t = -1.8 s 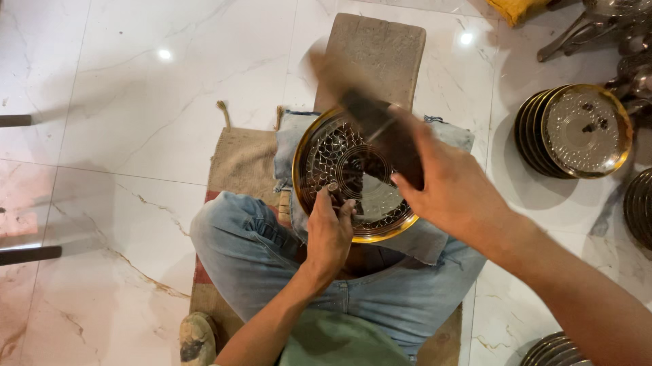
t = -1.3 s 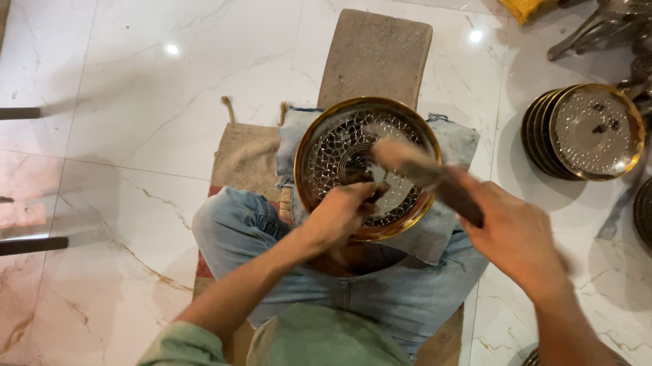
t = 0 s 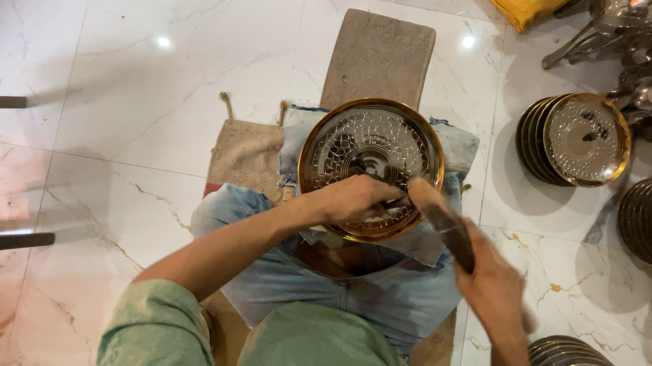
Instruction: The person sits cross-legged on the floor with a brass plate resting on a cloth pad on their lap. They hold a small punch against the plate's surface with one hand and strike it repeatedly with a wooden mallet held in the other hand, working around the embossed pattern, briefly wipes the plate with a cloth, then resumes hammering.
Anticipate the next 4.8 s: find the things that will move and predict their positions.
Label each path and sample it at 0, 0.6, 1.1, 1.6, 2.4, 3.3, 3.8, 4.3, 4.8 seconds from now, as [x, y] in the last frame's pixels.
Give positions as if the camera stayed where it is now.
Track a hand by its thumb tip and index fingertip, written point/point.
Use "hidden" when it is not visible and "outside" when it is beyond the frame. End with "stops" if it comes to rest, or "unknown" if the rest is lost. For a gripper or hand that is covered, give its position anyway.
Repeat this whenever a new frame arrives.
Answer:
wooden mallet: [469, 254] [482, 193] [427, 180] [475, 201] [454, 279] [481, 205] [478, 185] [466, 185] [487, 236]
small metal punch: [395, 201] [336, 197] [339, 190] [381, 192] [400, 198] [362, 183] [336, 192] [352, 185] [389, 192]
left hand: [386, 216]/[402, 200] [352, 201]/[337, 190] [355, 197]/[343, 188] [369, 208]/[389, 187] [386, 215]/[412, 190] [366, 195]/[366, 173] [356, 194]/[342, 193] [363, 195]/[356, 184] [384, 209]/[393, 189]
right hand: [452, 255]/[482, 217] [451, 184]/[411, 136] [438, 184]/[380, 146] [457, 228]/[475, 178] [428, 280]/[471, 256] [464, 207]/[436, 152] [446, 184]/[402, 136] [441, 198]/[403, 135] [464, 236]/[483, 189]

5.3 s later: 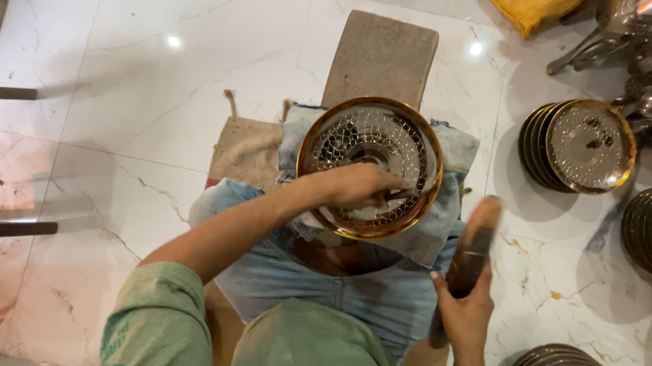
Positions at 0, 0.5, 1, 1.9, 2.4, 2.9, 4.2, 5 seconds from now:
wooden mallet: [465, 272] [486, 246] [464, 185] [454, 186] [479, 178] [500, 154] [454, 190] [520, 205]
small metal punch: [401, 194] [398, 192] [353, 179] [343, 183] [372, 178] [368, 170] hidden [366, 179]
left hand: [384, 209]/[410, 190] [384, 202]/[413, 185] [361, 188]/[352, 174] [360, 186]/[350, 182] [377, 189]/[378, 175] [374, 183]/[374, 157] outside [376, 194]/[373, 173]
right hand: [437, 274]/[486, 252] [447, 252]/[489, 220] [442, 197]/[415, 136] [443, 184]/[380, 145] [470, 200]/[471, 135] [463, 191]/[520, 126] [424, 200]/[465, 172] [444, 223]/[486, 197]

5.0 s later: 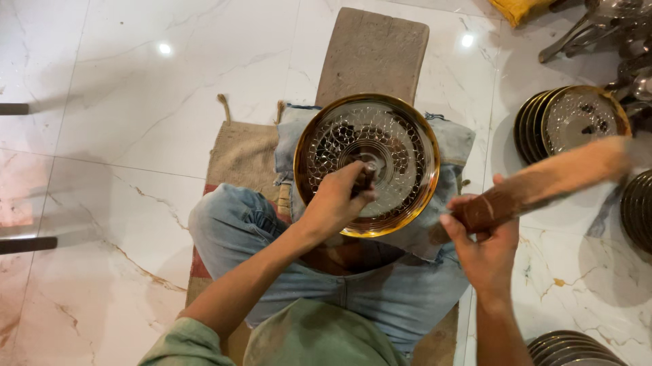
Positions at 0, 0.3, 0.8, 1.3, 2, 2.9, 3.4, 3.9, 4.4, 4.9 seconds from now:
wooden mallet: [520, 195] [484, 198] [478, 193] [482, 203] [475, 262] [462, 271] [507, 210] [485, 193] [483, 227] [456, 259]
small metal punch: [365, 177] [368, 177] [376, 180] [384, 190] [399, 165] [412, 203] [383, 171] [385, 169] [403, 183] [405, 197]
left hand: [375, 191]/[371, 171] [376, 197]/[371, 167] [381, 199]/[380, 175] [378, 208]/[392, 182] [398, 185]/[405, 164] [391, 211]/[417, 202] [380, 183]/[385, 162] [387, 184]/[387, 161] [391, 198]/[412, 178] [389, 207]/[415, 192]
right hand: [445, 216]/[485, 188] [457, 224]/[502, 176] [474, 210]/[463, 158] [465, 227]/[488, 173] [443, 271]/[491, 240] [434, 274]/[469, 259] [485, 214]/[480, 152] [452, 202]/[490, 159] [471, 237]/[510, 201] [442, 266]/[480, 239]

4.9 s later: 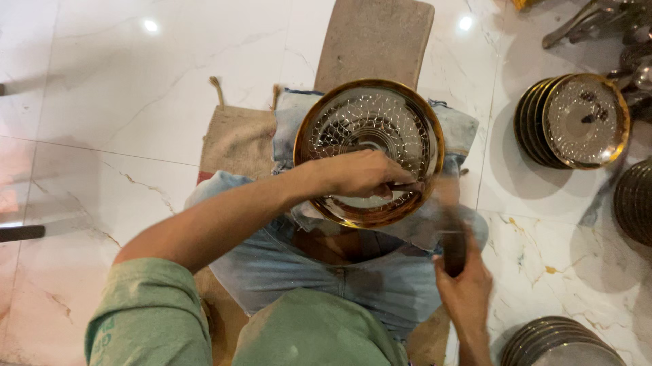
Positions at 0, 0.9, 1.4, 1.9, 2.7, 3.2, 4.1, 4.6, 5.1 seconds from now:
wooden mallet: [453, 249] [474, 181] [488, 207] [478, 258] [461, 186] [571, 150] [487, 229] [461, 165] [552, 174]
small metal punch: [405, 187] [355, 161] [392, 169] [402, 193] [343, 167] [380, 164] [397, 180] [363, 177] [393, 174]
left hand: [388, 197]/[416, 182] [373, 174]/[365, 157] [387, 188]/[401, 163] [385, 204]/[411, 189] [367, 181]/[359, 166] [386, 185]/[384, 153] [390, 198]/[407, 173] [372, 189]/[367, 173] [390, 192]/[398, 165]
right hand: [439, 255]/[478, 229] [464, 191]/[474, 134] [468, 218]/[506, 170] [439, 260]/[487, 243] [462, 208]/[454, 151] [508, 176]/[579, 139] [465, 234]/[492, 191] [465, 193]/[448, 134] [484, 195]/[541, 158]

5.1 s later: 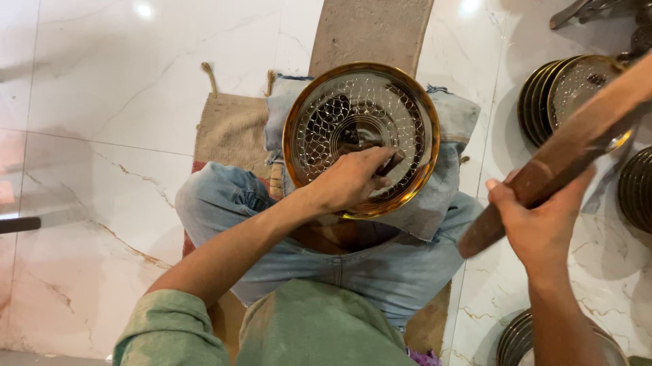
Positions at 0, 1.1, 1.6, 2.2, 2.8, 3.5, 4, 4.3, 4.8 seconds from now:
wooden mallet: [555, 163] [492, 207] [460, 166] [443, 186] [384, 117] [442, 152] [423, 153] [459, 168] [436, 247]
small metal punch: [390, 163] [381, 170] [336, 173] [312, 141] [303, 168] [315, 173] [327, 168] [359, 168] [382, 175]
left hand: [388, 182]/[395, 153] [375, 188]/[386, 164] [353, 183]/[338, 170] [337, 143]/[323, 136] [323, 173]/[306, 169] [333, 181]/[319, 173] [340, 178]/[332, 172] [358, 185]/[368, 163] [375, 192]/[388, 175]
right hand: [484, 184]/[544, 146] [470, 215]/[479, 160] [445, 180]/[393, 119] [413, 199]/[457, 165] [388, 157]/[378, 84] [427, 148]/[372, 107] [418, 166]/[377, 101] [462, 199]/[458, 143] [417, 257]/[455, 223]

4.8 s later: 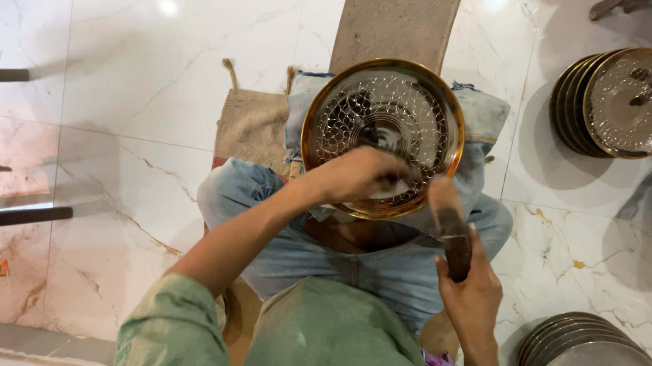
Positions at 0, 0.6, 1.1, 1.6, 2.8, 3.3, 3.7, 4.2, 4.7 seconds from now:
wooden mallet: [456, 249] [500, 164] [468, 120] [512, 191] [454, 286] [474, 258] [487, 175] [498, 154] [465, 266]
small metal punch: [402, 175] [362, 165] [366, 168] [407, 172] [422, 213] [402, 163] [360, 163] [386, 160] [419, 201]
left hand: [395, 192]/[409, 175] [382, 180]/[370, 161] [385, 179]/[371, 164] [399, 193]/[415, 167] [399, 219]/[434, 215] [396, 176]/[414, 156] [376, 172]/[363, 155] [385, 179]/[391, 155] [399, 210]/[430, 198]
right hand: [435, 258]/[478, 225] [459, 175]/[523, 139] [462, 169]/[465, 96] [488, 209]/[512, 154] [431, 287]/[477, 263] [454, 271]/[495, 232] [471, 187]/[486, 131] [490, 197]/[478, 135] [446, 259]/[498, 245]

